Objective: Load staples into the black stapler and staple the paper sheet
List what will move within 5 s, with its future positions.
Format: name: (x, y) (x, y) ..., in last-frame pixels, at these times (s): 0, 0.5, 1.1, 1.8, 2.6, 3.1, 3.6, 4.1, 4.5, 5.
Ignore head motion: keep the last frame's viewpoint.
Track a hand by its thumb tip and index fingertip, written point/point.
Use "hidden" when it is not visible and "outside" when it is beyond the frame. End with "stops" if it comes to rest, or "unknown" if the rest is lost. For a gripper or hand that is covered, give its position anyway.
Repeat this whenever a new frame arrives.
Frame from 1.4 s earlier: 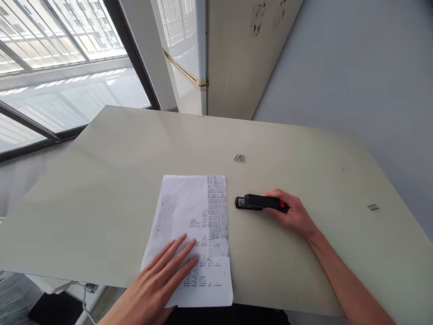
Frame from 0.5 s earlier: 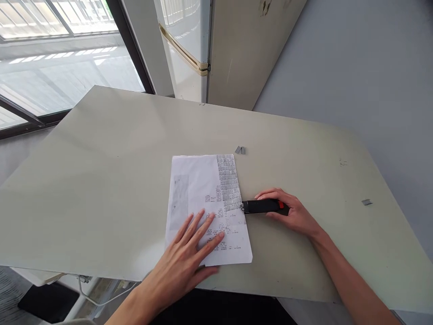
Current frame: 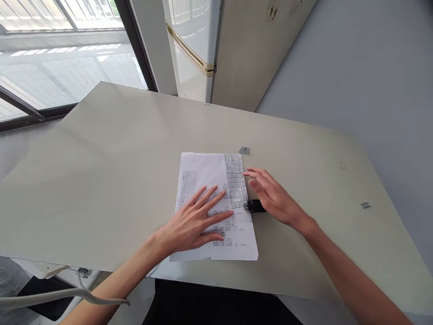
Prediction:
black stapler: (258, 206) (251, 206) (249, 207) (247, 207) (281, 205) (279, 204) (254, 205) (271, 212) (276, 214) (275, 213)
printed paper sheet: (214, 204) (221, 205) (224, 205) (224, 204) (225, 204) (223, 203) (222, 203) (192, 202) (193, 200) (207, 208)
left hand: (223, 239)/(236, 213) (233, 239)/(246, 215) (236, 238)/(250, 214) (237, 238)/(248, 213) (237, 237)/(248, 212) (236, 237)/(248, 211) (230, 229)/(243, 214) (198, 227)/(211, 214) (201, 226)/(209, 199) unknown
right hand: (252, 181)/(243, 175) (241, 183)/(234, 177) (240, 186)/(234, 178) (238, 185)/(232, 179) (237, 186)/(233, 178) (232, 188)/(228, 172) (254, 182)/(245, 170) (272, 219)/(270, 207) (277, 220)/(277, 209) (277, 218)/(274, 209)

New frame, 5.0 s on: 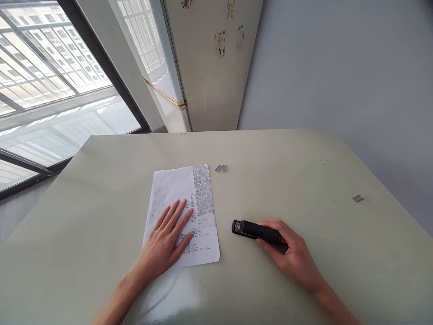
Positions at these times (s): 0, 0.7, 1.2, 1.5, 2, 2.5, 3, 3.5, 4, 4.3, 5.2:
black stapler: (260, 233) (287, 232) (333, 236) (321, 235) (230, 210) (215, 210) (215, 209) (214, 214) (204, 234) (211, 231) (226, 206)
printed paper sheet: (191, 240) (213, 248) (291, 194) (294, 203) (302, 220) stops
strip of staples: hidden hidden hidden hidden hidden hidden hidden (184, 215) (177, 228) (189, 221) (178, 214)
right hand: (262, 239)/(259, 229) (288, 241)/(287, 231) (333, 246)/(332, 233) (318, 243)/(321, 232) (232, 217)/(232, 207) (227, 204)/(219, 201) (232, 200)/(223, 196) (218, 222)/(217, 212) (215, 239)/(200, 248) (223, 238)/(208, 247) (222, 215)/(228, 205)

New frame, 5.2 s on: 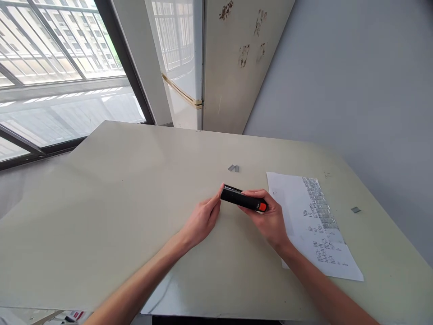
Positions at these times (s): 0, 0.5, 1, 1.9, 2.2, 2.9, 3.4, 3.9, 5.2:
black stapler: (244, 199) (224, 178) (222, 172) (222, 172) (222, 172) (222, 172) (222, 172) (222, 172) (265, 201)
printed paper sheet: (309, 223) (309, 223) (309, 223) (309, 223) (309, 223) (304, 216) (279, 243) (235, 253) (194, 218)
strip of staples: (197, 200) (191, 196) (203, 205) (360, 220) stops
left hand: (221, 205)/(227, 189) (194, 184)/(201, 183) (199, 185)/(220, 189) (206, 184)/(219, 189) (205, 183)/(217, 187) (210, 188)/(218, 190) (230, 210)/(232, 207) (239, 253)/(249, 224) (218, 199)/(217, 177)
right hand: (241, 205)/(246, 198) (222, 183)/(228, 177) (208, 205)/(200, 200) (354, 220)/(351, 224) (364, 225)/(367, 222) (325, 240)/(326, 217) (298, 271)/(305, 243) (269, 224)/(266, 202) (269, 205)/(268, 198)

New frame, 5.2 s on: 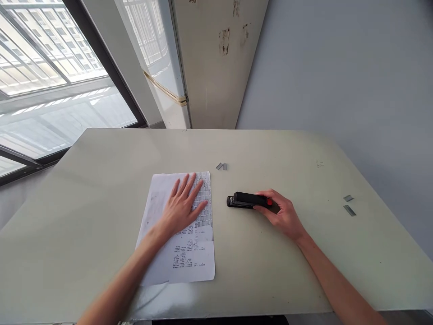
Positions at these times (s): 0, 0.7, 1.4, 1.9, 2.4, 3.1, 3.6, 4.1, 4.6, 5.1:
strip of staples: (219, 165) (219, 165) (219, 165) (219, 165) (219, 165) (219, 165) (217, 168) (209, 196) (218, 203) (220, 204)
left hand: (206, 203)/(204, 180) (199, 195)/(201, 177) (199, 195)/(200, 177) (234, 206)/(232, 205) (234, 206)/(233, 202) (220, 178)/(218, 172) (216, 168)/(217, 170) (208, 198)/(212, 194) (218, 205)/(219, 203) (220, 207)/(220, 202)
right hand: (256, 206)/(255, 198) (266, 195)/(257, 191) (268, 193)/(258, 190) (258, 201)/(253, 193) (252, 206)/(252, 198) stops

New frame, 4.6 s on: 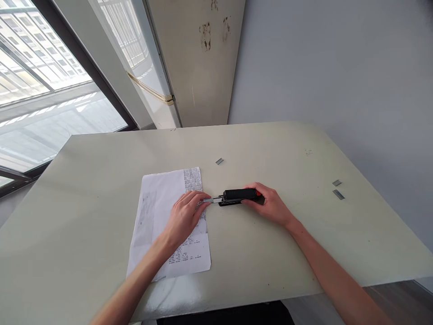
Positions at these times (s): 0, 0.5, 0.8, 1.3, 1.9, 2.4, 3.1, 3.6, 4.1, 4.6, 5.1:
black stapler: (241, 196) (240, 196) (241, 197) (240, 199) (240, 199) (241, 200) (241, 206) (245, 212) (234, 213) (229, 216) (227, 215)
printed paper sheet: (170, 222) (170, 222) (170, 222) (170, 222) (170, 222) (171, 225) (170, 235) (187, 225) (187, 222) stops
left hand: (208, 202)/(210, 200) (211, 204)/(210, 200) (204, 209)/(207, 206) (226, 202)/(218, 198) (219, 205)/(213, 200) (184, 298)/(185, 246) (166, 283)/(195, 258) (209, 280)/(217, 248) (221, 259)/(227, 225) stops
right hand: (243, 200)/(243, 194) (243, 200)/(242, 194) (242, 201)/(242, 195) (242, 202)/(244, 199) (242, 203)/(244, 200) (242, 206)/(243, 200) (243, 210)/(243, 205) (244, 217)/(241, 206) (224, 186)/(223, 187) (213, 188)/(214, 187) (210, 189)/(214, 186)

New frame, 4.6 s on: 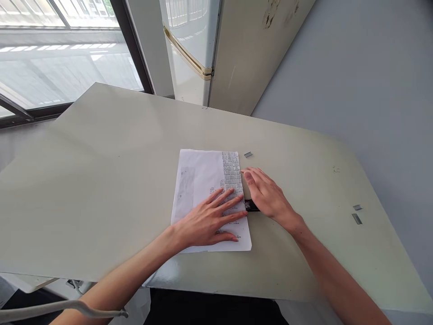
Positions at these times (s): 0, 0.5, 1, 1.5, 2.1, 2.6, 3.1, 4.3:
black stapler: (253, 206) (251, 204) (250, 204) (250, 204) (283, 203) (281, 204) (261, 203) (285, 193)
printed paper sheet: (210, 199) (210, 197) (211, 198) (211, 197) (210, 197) (210, 201) (207, 205) (266, 229)
left hand: (238, 241)/(249, 213) (239, 243)/(250, 212) (240, 243)/(248, 212) (240, 242)/(249, 212) (241, 240)/(250, 212) (238, 236)/(248, 214) (230, 238)/(241, 217) (235, 233)/(245, 206)
right hand: (246, 174)/(240, 173) (242, 174)/(239, 173) (242, 174)/(238, 173) (240, 175)/(239, 173) (237, 179)/(239, 166) (236, 178)/(239, 167) (265, 200)/(257, 195) (294, 203)/(292, 198)

